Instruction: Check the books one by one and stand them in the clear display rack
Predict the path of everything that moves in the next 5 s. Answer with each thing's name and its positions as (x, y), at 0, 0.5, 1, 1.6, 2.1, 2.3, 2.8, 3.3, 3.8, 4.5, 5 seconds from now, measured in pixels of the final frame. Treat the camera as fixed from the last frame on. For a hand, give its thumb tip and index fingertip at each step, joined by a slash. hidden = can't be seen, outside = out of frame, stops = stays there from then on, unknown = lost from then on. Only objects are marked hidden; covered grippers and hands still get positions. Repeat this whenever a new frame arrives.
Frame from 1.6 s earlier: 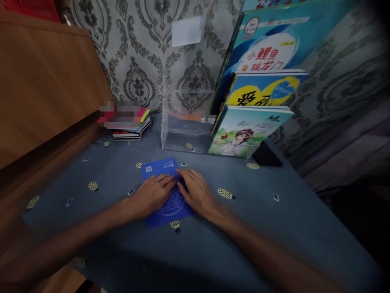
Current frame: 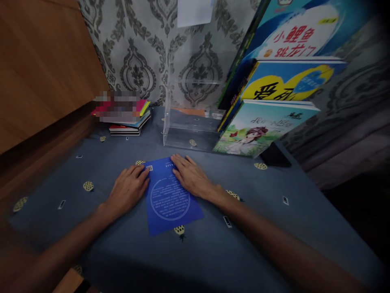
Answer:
left hand: (149, 178)/(151, 170) (146, 201)/(156, 193) (151, 223)/(156, 212) (156, 211)/(155, 186) (156, 212)/(155, 186) (156, 213)/(155, 187) (170, 211)/(177, 195) (180, 212)/(191, 202) (148, 244)/(170, 228) (149, 210)/(158, 194) (146, 184)/(150, 170)
right hand: (172, 170)/(166, 159) (174, 170)/(168, 160) (174, 170)/(168, 160) (159, 177)/(157, 164) (168, 209)/(164, 183) (178, 237)/(168, 204) (191, 248)/(177, 221) (191, 250)/(177, 221) (175, 276)/(164, 235) (198, 246)/(184, 220) (168, 204)/(162, 185)

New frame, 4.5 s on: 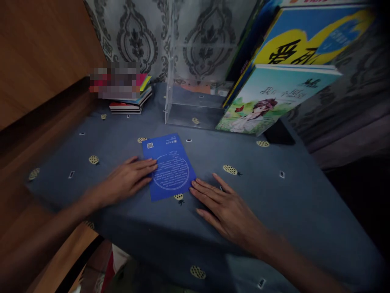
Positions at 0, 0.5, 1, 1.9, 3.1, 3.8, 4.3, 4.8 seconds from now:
blue notice booklet: (169, 167) (168, 167) (167, 171) (143, 203) (192, 144) (188, 172) stops
left hand: (152, 179)/(160, 167) (148, 158)/(152, 146) (148, 159)/(153, 147) (156, 185)/(164, 167) (164, 143)/(175, 140) (171, 156)/(176, 144) (172, 156)/(176, 143) (191, 184)/(204, 172)
right hand: (196, 208)/(184, 187) (169, 175)/(164, 159) (170, 154)/(171, 141) (161, 221)/(154, 209) (226, 147)/(218, 135) (204, 178)/(196, 167) (197, 155)/(192, 144) (202, 157)/(196, 145)

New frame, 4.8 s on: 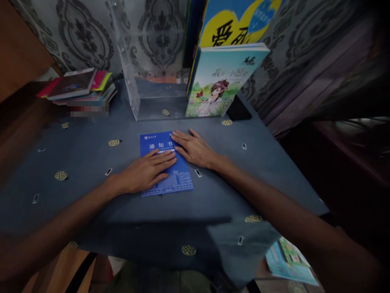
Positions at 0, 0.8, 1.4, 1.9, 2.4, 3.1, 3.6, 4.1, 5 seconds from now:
blue notice booklet: (165, 163) (163, 164) (163, 168) (180, 161) (195, 127) (227, 70) (221, 84) stops
left hand: (168, 174)/(178, 160) (158, 220)/(167, 186) (135, 136)/(136, 136) (166, 155)/(167, 152) (176, 140)/(179, 140) (195, 81)/(197, 84) (194, 90)/(189, 90) (195, 87)/(190, 88) (192, 85)/(188, 87)
right hand: (175, 147)/(169, 137) (176, 162)/(168, 148) (177, 200)/(166, 182) (201, 156)/(199, 134) (219, 142)/(213, 147) (244, 83)/(236, 87) (242, 90)/(241, 81) (242, 87)/(233, 84) (239, 85)/(233, 81)

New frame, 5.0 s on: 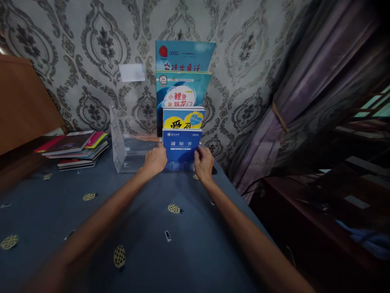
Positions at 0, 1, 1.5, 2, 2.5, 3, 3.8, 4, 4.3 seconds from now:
dark brown paperback book: (69, 142) (69, 142) (69, 142) (71, 142) (62, 158) (98, 223) (129, 223) stops
left hand: (162, 149)/(161, 149) (164, 153)/(162, 152) (98, 146)/(95, 143) (78, 153)/(81, 143) (62, 175)/(77, 163) (100, 254)/(119, 229) (117, 239)/(126, 231) (119, 229)/(127, 220) (126, 215)/(131, 195)
right hand: (196, 151)/(193, 148) (197, 156)/(194, 148) (189, 175)/(190, 169) (179, 189)/(178, 187) (179, 191)/(177, 189) (170, 195)/(166, 194) (134, 203)/(127, 192) (147, 203)/(141, 190) (151, 203)/(149, 191)

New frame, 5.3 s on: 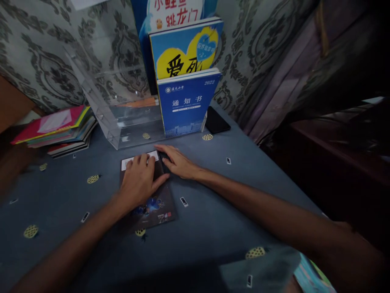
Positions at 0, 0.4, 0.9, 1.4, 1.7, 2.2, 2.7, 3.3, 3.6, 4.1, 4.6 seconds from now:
dark brown paperback book: (145, 189) (129, 199) (126, 200) (127, 200) (125, 200) (121, 203) (124, 179) stops
left hand: (166, 173)/(154, 160) (148, 189)/(149, 172) (147, 181)/(145, 179) (143, 176)/(144, 178) (150, 182)/(145, 180) (123, 243)/(133, 203) (141, 203)/(141, 178) (137, 200)/(139, 186) (134, 198)/(140, 186) (132, 196)/(139, 186) (138, 201)/(140, 187)
right hand: (164, 160)/(153, 147) (162, 159)/(153, 152) (164, 159)/(153, 151) (164, 157)/(154, 149) (163, 159)/(151, 153) (154, 169)/(144, 167) (147, 155)/(137, 154) (152, 173)/(140, 174) (154, 180)/(139, 180) (151, 182)/(140, 184) (151, 195)/(144, 198)

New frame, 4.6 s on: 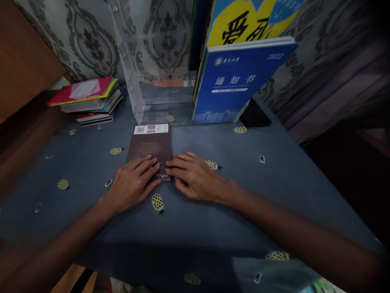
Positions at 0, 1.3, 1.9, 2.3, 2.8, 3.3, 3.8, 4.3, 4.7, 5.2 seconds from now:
dark brown paperback book: (149, 152) (129, 185) (129, 184) (129, 182) (129, 181) (130, 185) (130, 186) (129, 184) (129, 187) (142, 166)
left hand: (160, 179)/(162, 167) (165, 177)/(165, 171) (158, 167)/(154, 171) (162, 175)/(156, 169) (157, 176)/(155, 171) (156, 170)/(154, 172) (156, 168)/(152, 176) (158, 175)/(157, 171) (105, 200)/(133, 184) (126, 194)/(141, 174)
right hand: (173, 177)/(165, 178) (187, 151)/(174, 146) (185, 154)/(172, 147) (177, 168)/(161, 161) (179, 160)/(165, 151) (182, 159)/(168, 147) (183, 160)/(169, 147) (178, 169)/(161, 159) (171, 175)/(156, 170) (169, 146)/(159, 141)

